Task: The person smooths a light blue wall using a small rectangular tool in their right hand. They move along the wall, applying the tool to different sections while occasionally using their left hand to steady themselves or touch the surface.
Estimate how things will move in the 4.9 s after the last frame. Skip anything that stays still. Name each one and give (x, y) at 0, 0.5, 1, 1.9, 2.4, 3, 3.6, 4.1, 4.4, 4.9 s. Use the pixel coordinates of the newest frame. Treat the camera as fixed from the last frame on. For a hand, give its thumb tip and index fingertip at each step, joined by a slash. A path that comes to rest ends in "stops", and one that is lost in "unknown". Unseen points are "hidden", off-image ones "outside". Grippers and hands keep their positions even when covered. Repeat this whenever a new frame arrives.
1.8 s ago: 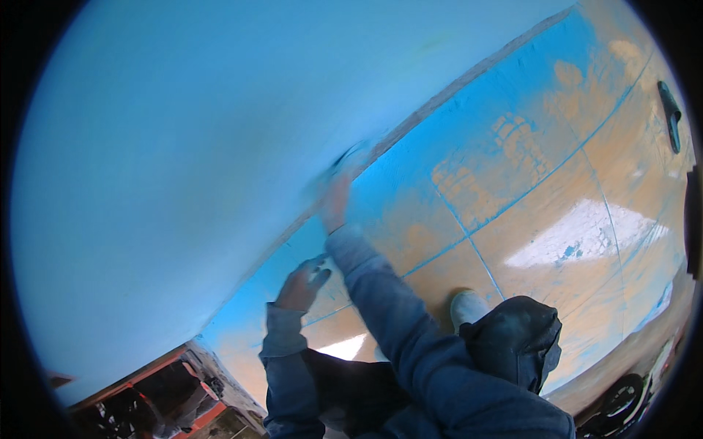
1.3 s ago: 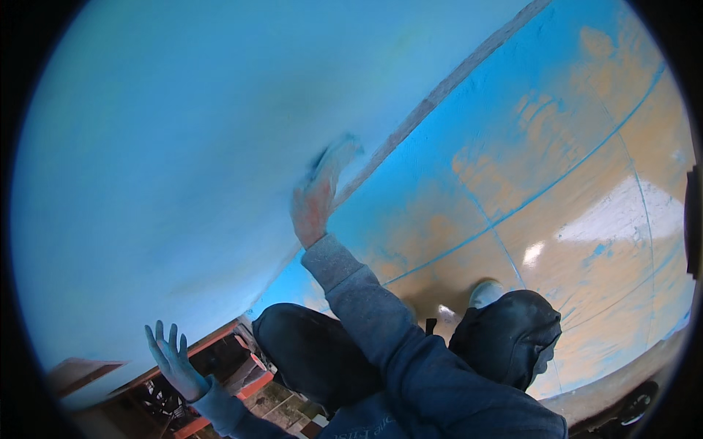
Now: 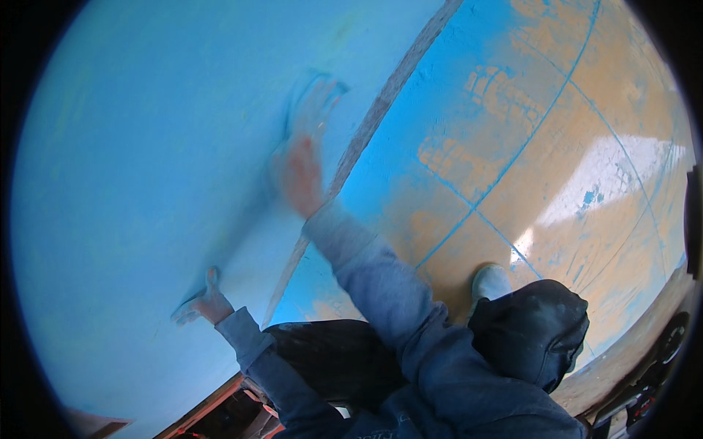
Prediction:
small rectangular sheet of sandpaper: (315, 99) (359, 77) (365, 99) (341, 135) (344, 109) (347, 41) (376, 81) (362, 110) (380, 79) (399, 83)
left hand: (211, 267)/(178, 318) (213, 258)/(178, 313) (215, 256)/(182, 306) (218, 257)/(185, 299) (215, 257)/(185, 303) (218, 253)/(187, 299) (218, 249)/(187, 302) (217, 246)/(191, 297) (219, 248)/(193, 299) (198, 262)/(199, 263)
right hand: (285, 148)/(295, 125) (322, 128)/(326, 113) (327, 142)/(328, 138) (308, 172)/(310, 156) (314, 141)/(319, 111) (322, 103)/(331, 74) (353, 113)/(369, 79) (348, 138)/(353, 119) (349, 131)/(352, 102) (373, 120)/(383, 100)

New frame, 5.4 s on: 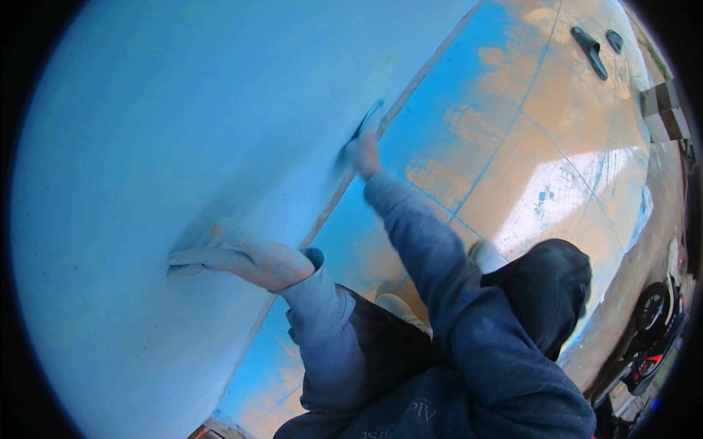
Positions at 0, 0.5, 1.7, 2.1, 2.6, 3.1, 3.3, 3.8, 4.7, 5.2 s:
small rectangular sheet of sandpaper: (371, 117) (369, 118) (378, 72) (363, 59) (376, 78) (378, 84) (385, 43) (391, 41) (374, 54) (398, 49)
left hand: (212, 243)/(177, 246) (215, 220)/(165, 268) (72, 330)/(68, 363) (114, 280)/(86, 344) (97, 269)/(95, 350) (93, 278)/(97, 349) (95, 275)/(96, 340) unknown
right hand: (347, 139)/(357, 120) (350, 146)/(375, 108) (346, 90)/(347, 88) (335, 93)/(341, 81) (347, 99)/(354, 91) (360, 100)/(367, 87) (359, 79)/(364, 67) (364, 74)/(365, 62) (347, 93)/(352, 68) (367, 89)/(371, 67)

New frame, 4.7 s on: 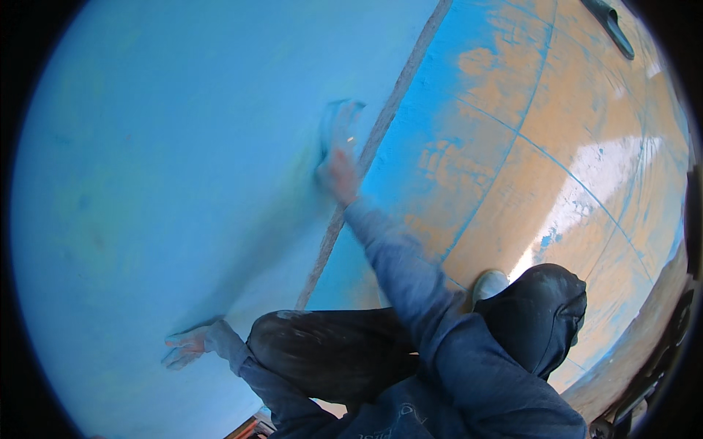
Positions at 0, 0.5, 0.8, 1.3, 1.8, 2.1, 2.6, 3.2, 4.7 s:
small rectangular sheet of sandpaper: (342, 122) (369, 103) (351, 136) (346, 94) (353, 63) (320, 127) (321, 92) (371, 63) (392, 70)
left hand: (167, 342)/(168, 369) (165, 351)/(170, 371) (170, 349)/(171, 366) (165, 351)/(166, 368) (150, 317)/(139, 316) (148, 297)/(134, 330) (145, 304)/(128, 334) (152, 305)/(133, 333) unknown
right hand: (324, 172)/(322, 146) (348, 156)/(349, 129) (345, 172)/(350, 138) (330, 150)/(343, 103) (334, 111)/(339, 88) (304, 154)/(319, 114) (308, 140)/(318, 105) (347, 104)/(358, 88) (370, 98)/(378, 80)

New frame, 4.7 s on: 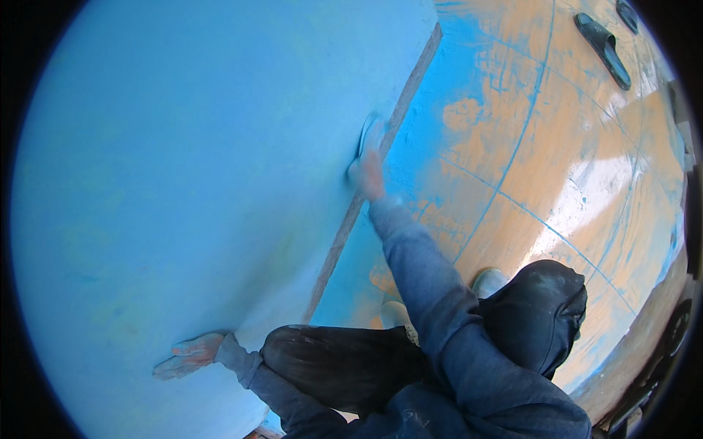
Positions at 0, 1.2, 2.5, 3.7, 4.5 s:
small rectangular sheet of sandpaper: (371, 133) (373, 132) (335, 94) (329, 68) (385, 112)
right hand: (350, 164)/(358, 142) (353, 165)/(357, 149) (327, 154)/(332, 125) (317, 126)/(322, 95) (367, 127)/(378, 108)

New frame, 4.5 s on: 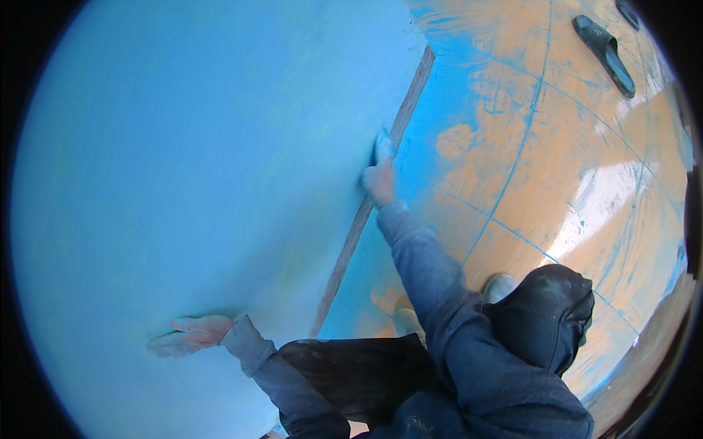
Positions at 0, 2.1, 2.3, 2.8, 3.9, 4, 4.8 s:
small rectangular sheet of sandpaper: (383, 146) (386, 129) (353, 76) (340, 75) (397, 82) (402, 96) (352, 63)
left hand: (171, 324)/(151, 347) (186, 314)/(164, 333) unknown
right hand: (367, 162)/(378, 142) (367, 155)/(373, 134) (344, 129)/(348, 113) (340, 134)/(349, 108) (363, 122)/(367, 106) (372, 126)/(376, 114) (340, 113)/(346, 91)

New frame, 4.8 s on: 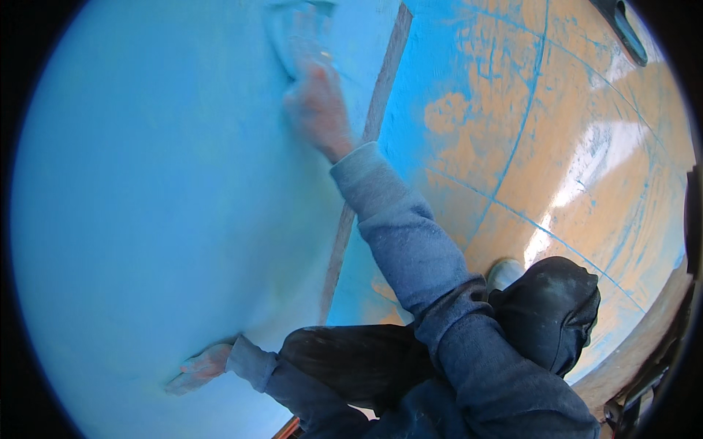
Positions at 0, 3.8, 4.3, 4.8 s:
small rectangular sheet of sandpaper: (299, 31) (395, 21) (377, 73) (368, 129)
right hand: (293, 99)/(296, 69) (375, 37)/(381, 26) (368, 103)/(372, 64) (355, 156)/(372, 113)

